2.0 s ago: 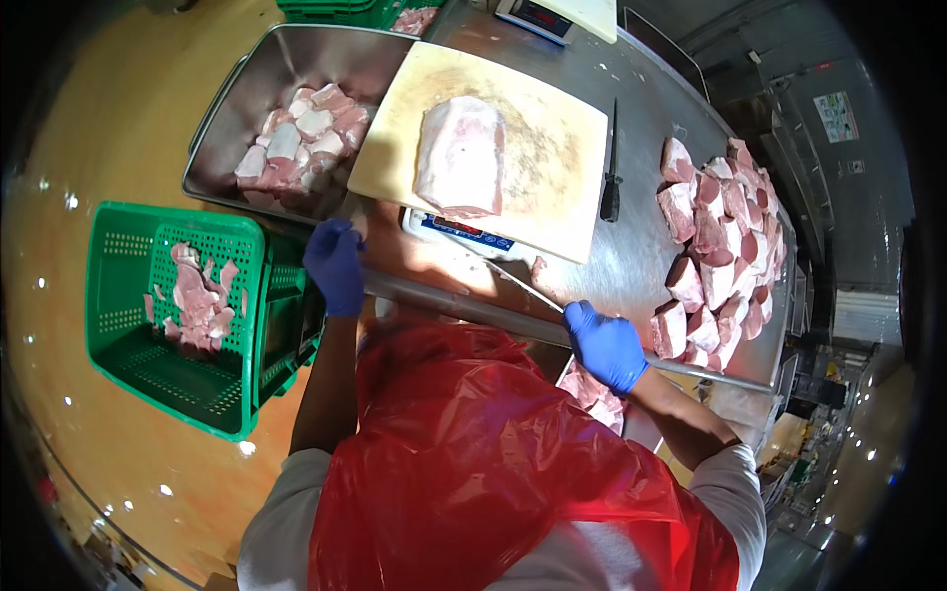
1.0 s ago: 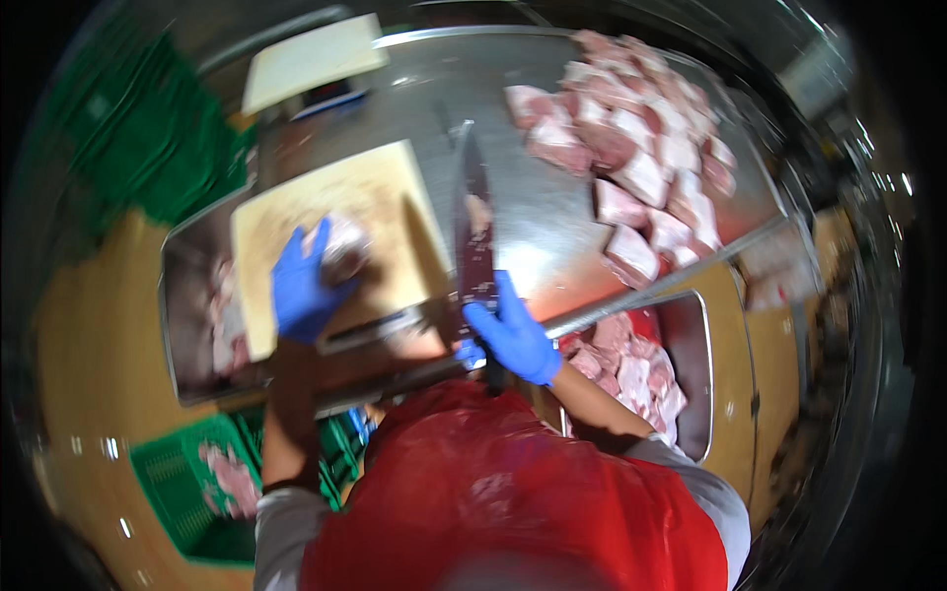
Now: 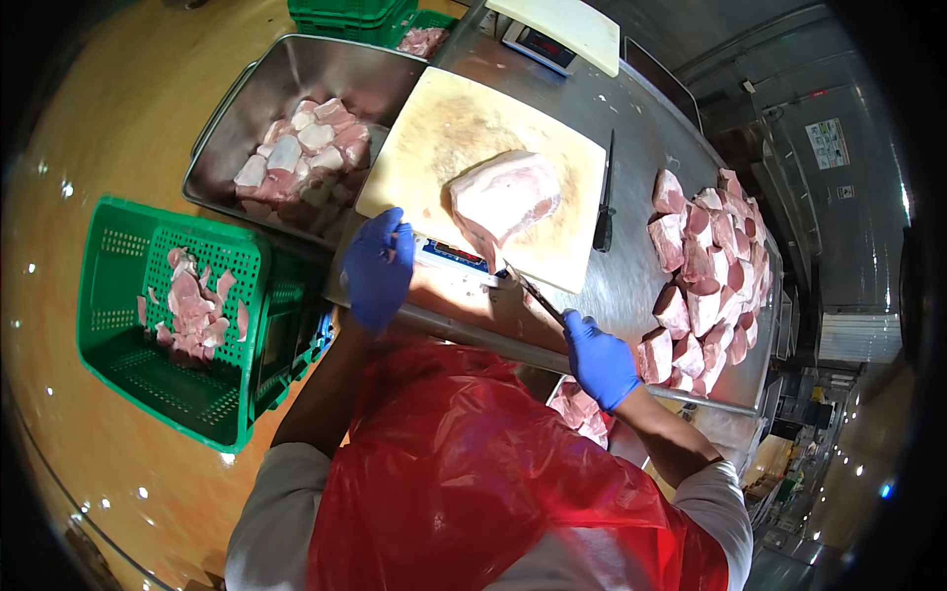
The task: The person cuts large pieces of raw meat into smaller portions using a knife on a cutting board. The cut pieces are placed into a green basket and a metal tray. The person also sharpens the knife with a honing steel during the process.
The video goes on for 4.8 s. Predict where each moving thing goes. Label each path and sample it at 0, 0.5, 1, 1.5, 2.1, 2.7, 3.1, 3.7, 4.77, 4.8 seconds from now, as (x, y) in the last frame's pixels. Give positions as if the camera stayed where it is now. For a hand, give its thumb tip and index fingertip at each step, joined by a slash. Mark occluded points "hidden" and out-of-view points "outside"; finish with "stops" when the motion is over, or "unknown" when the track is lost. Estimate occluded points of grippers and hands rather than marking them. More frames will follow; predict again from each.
large butcher knife with black handle: (536, 295) (497, 192) (552, 298) (471, 236) (574, 202) (481, 199) (539, 316) (471, 221) (512, 292) (529, 310)
thin pork slice: (476, 239) (472, 230) (433, 249) (430, 247) hidden hidden hidden hidden hidden hidden
thin pork slice: hidden hidden hidden hidden hidden hidden hidden (448, 217) (338, 221) (319, 225)
left hand: (403, 227)/(397, 212) (475, 242)/(457, 226) (422, 258)/(400, 240) (415, 264)/(397, 244) (268, 228)/(266, 209) (402, 223)/(407, 213) (442, 215)/(433, 194) (450, 212)/(430, 206) (338, 207)/(334, 206) (309, 211)/(305, 212)
right hand: (571, 339)/(573, 324) (520, 261)/(525, 240) (602, 341)/(591, 323) (504, 284)/(501, 261) (529, 246)/(544, 236) (485, 256)/(496, 246) (562, 373)/(565, 357) (497, 282)/(500, 265) (552, 357)/(553, 341) (561, 363)/(562, 347)

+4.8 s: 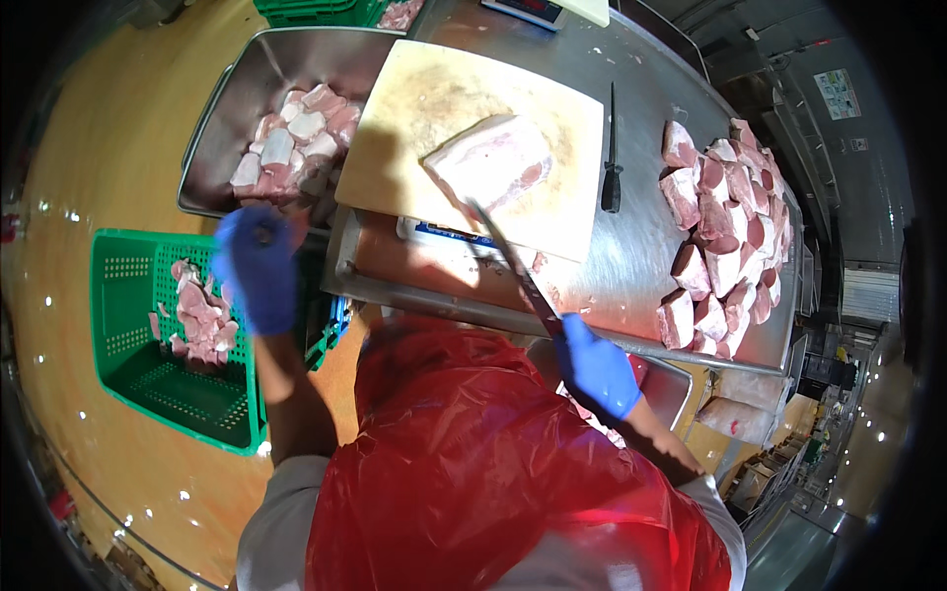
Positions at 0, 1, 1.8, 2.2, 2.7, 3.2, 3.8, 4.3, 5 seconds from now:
large butcher knife with black handle: (528, 284) (633, 223) (630, 349) (617, 461) (629, 448) (683, 295) (521, 189) (594, 166) (645, 259)
square fat-capped pork chunk: (675, 319) (675, 319) (675, 319) (677, 318) (638, 320) (504, 112) (446, 157) (452, 157) (516, 163)
left hand: (280, 213)/(276, 214) (388, 88)/(390, 71) (554, 116)/(561, 91) (656, 325)/(690, 308) (647, 317)/(638, 302) (521, 114)/(468, 73) (388, 218)/(389, 205) (447, 164)/(397, 121) (380, 139)/(382, 116)
right hand: (566, 339)/(567, 322) (636, 221)/(622, 211) (621, 356)/(615, 347) (605, 461)/(599, 457) (623, 448)/(616, 445) (675, 304)/(666, 304) (530, 254)/(537, 234) (577, 218)/(582, 198) (625, 295)/(629, 286)

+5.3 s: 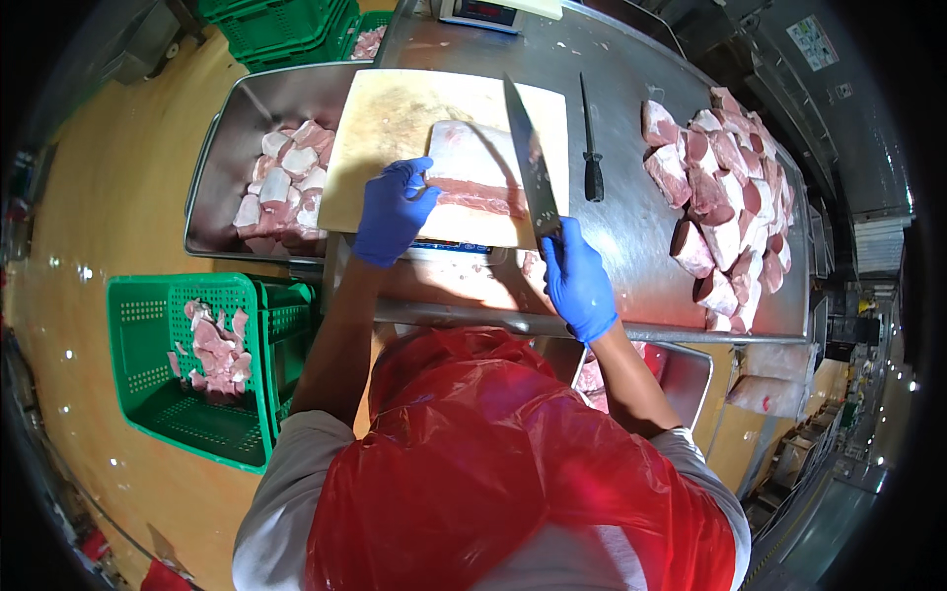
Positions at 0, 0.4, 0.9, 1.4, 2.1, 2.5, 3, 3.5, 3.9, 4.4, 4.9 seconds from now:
large butcher knife with black handle: (536, 180) (420, 142) (536, 251) (541, 184) (570, 240) (511, 152) (579, 123) (646, 293) (700, 355) (687, 414) (682, 461)
square fat-capped pork chunk: (475, 167) (475, 167) (475, 167) (475, 167) (475, 167) (448, 163) hidden hidden hidden hidden hidden
small pork sliver: hidden hidden (389, 228) (294, 252) (195, 284) hidden hidden hidden hidden hidden hidden
left hand: (431, 188)/(427, 165) (428, 189)/(423, 186) (405, 206)/(396, 194) (414, 209)/(408, 214) (209, 303)/(203, 301) (170, 373)/(165, 362) (265, 259)/(265, 244) (675, 282)/(716, 236) (728, 279)/(731, 251) (710, 338)/(719, 328) (734, 302)/(747, 293)
right hand: (549, 242)/(555, 227) (455, 200)/(453, 182) (583, 307)/(585, 290) (558, 247)/(568, 233) (593, 283)/(586, 266) (514, 140)/(498, 147) (586, 131)/(564, 140) (646, 337)/(647, 340) (690, 393)/(689, 392) (679, 445)/(676, 445) (671, 470)/(662, 472)

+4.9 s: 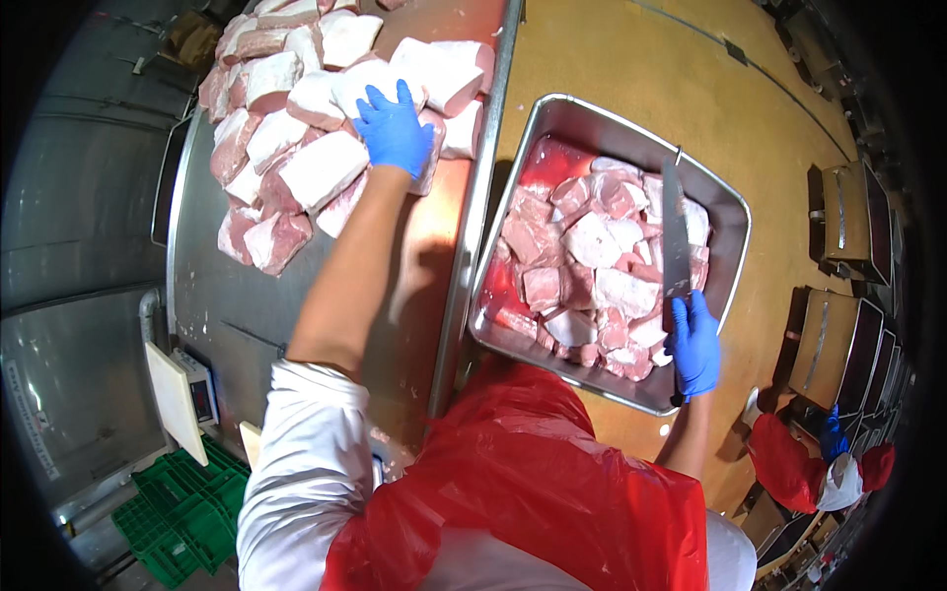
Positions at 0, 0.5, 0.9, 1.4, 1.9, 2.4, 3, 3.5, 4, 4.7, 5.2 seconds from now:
large butcher knife with black handle: (676, 259) (651, 276) (599, 245) (347, 394) (308, 502) (308, 528) (334, 470) (321, 537) (308, 470) (274, 491) (306, 525)
rounded pork chunk with white fat cap: (376, 89) (347, 94) (371, 298) (280, 525) (302, 533) (302, 533) (302, 533) (302, 533) (302, 533) (294, 545) outside
pointed pork trimming: hidden hidden hidden hidden hidden hidden hidden (336, 525) outside hidden hidden
left hand: (424, 119)/(408, 90) (373, 109)/(354, 93) (350, 319)/(356, 296) (294, 514)/(275, 514) (360, 557)/(353, 558) (334, 530)/(326, 531) (352, 530)/(349, 533) (348, 522)/(344, 529) outside (323, 512)/(283, 506) (359, 536)/(350, 531)
right hand: (675, 302)/(677, 303) (649, 321)/(653, 323) (610, 288)/(615, 288) (379, 411)/(389, 396) (326, 511)/(318, 497) (322, 523)/(313, 516) (328, 456)/(321, 454) (328, 523)/(321, 519) (324, 469)/(317, 464) (311, 498)/(311, 490) (322, 518)/(312, 511)

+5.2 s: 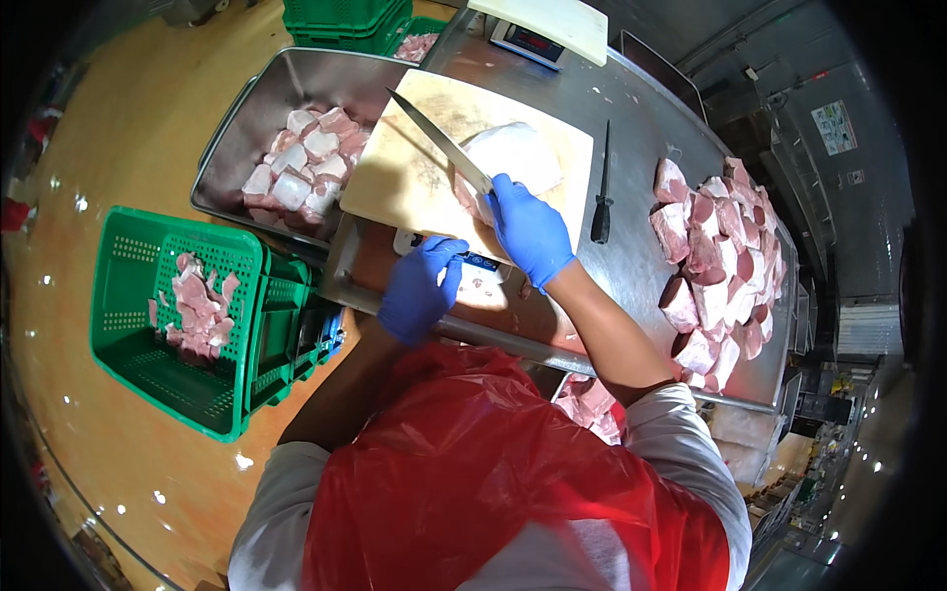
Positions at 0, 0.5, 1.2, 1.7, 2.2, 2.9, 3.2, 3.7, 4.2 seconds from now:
large butcher knife with black handle: (462, 163) (580, 280) (526, 156) (525, 242) (610, 265) (553, 240) (446, 171) (562, 271) (481, 294)
thin pork slice: hidden (507, 228) (512, 235) (482, 232) hidden hidden hidden hidden hidden
left hand: (457, 260)/(464, 246) (453, 224)/(450, 211) (499, 249)/(499, 232) (479, 257)/(472, 237) (286, 218)/(264, 194) (450, 217)/(444, 196) (452, 216)/(450, 215) (438, 224)/(431, 213) (224, 210)/(211, 198)
right hand: (493, 208)/(502, 195) (621, 320)/(624, 311) (542, 211)/(550, 204) (577, 277)/(567, 262) (602, 289)/(598, 290) (564, 283)/(568, 279) (483, 217)/(485, 204) (595, 309)/(600, 302) (505, 323)/(508, 312)

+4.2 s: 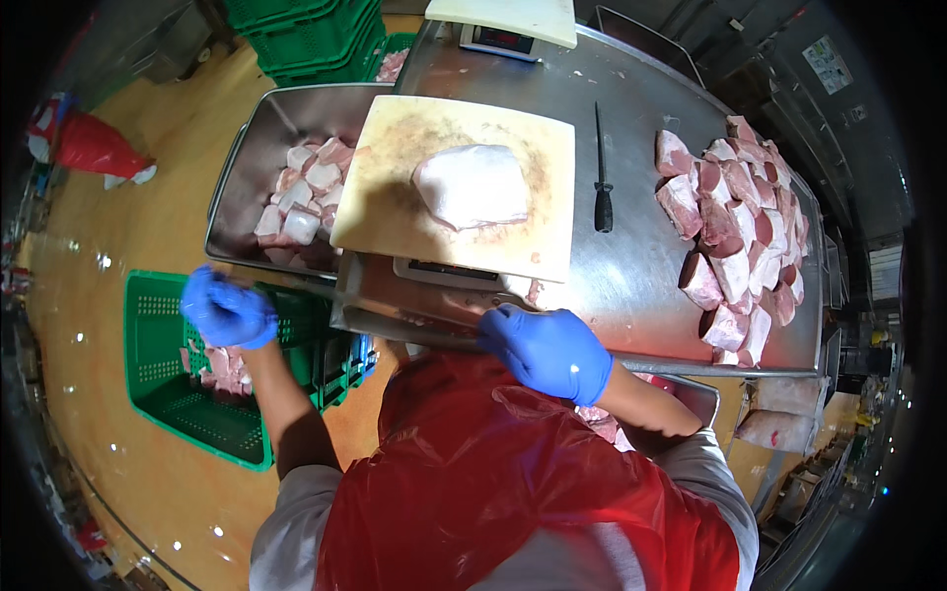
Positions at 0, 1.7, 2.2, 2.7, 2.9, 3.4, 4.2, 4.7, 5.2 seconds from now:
large butcher knife with black handle: (466, 313) (376, 197) (496, 283) (440, 263) (510, 297) (692, 215) (409, 190) (504, 239) (492, 253)
rounded pork chunk with white fat cap: (472, 186) (472, 186) (472, 186) (472, 186) (472, 186) (432, 190) (447, 184) stops
thin pork strip: hidden (413, 250) (396, 245) (391, 260) (226, 309) hidden hidden hidden hidden
left hand: (220, 272)/(207, 263) (400, 251)/(395, 253) (361, 252)/(354, 249) (374, 259)/(364, 260) (242, 306)/(231, 306) (463, 213)/(437, 166) (395, 254)/(395, 244) (430, 221)/(422, 220) (412, 243)/(407, 243)
right hand: (493, 339)/(497, 327) (418, 250)/(419, 234) (572, 333)/(569, 319) (487, 300)/(490, 287) (568, 333)/(571, 323) (653, 224)/(667, 196) (459, 233)/(456, 216) (550, 294)/(546, 276) (534, 283)/(529, 268)

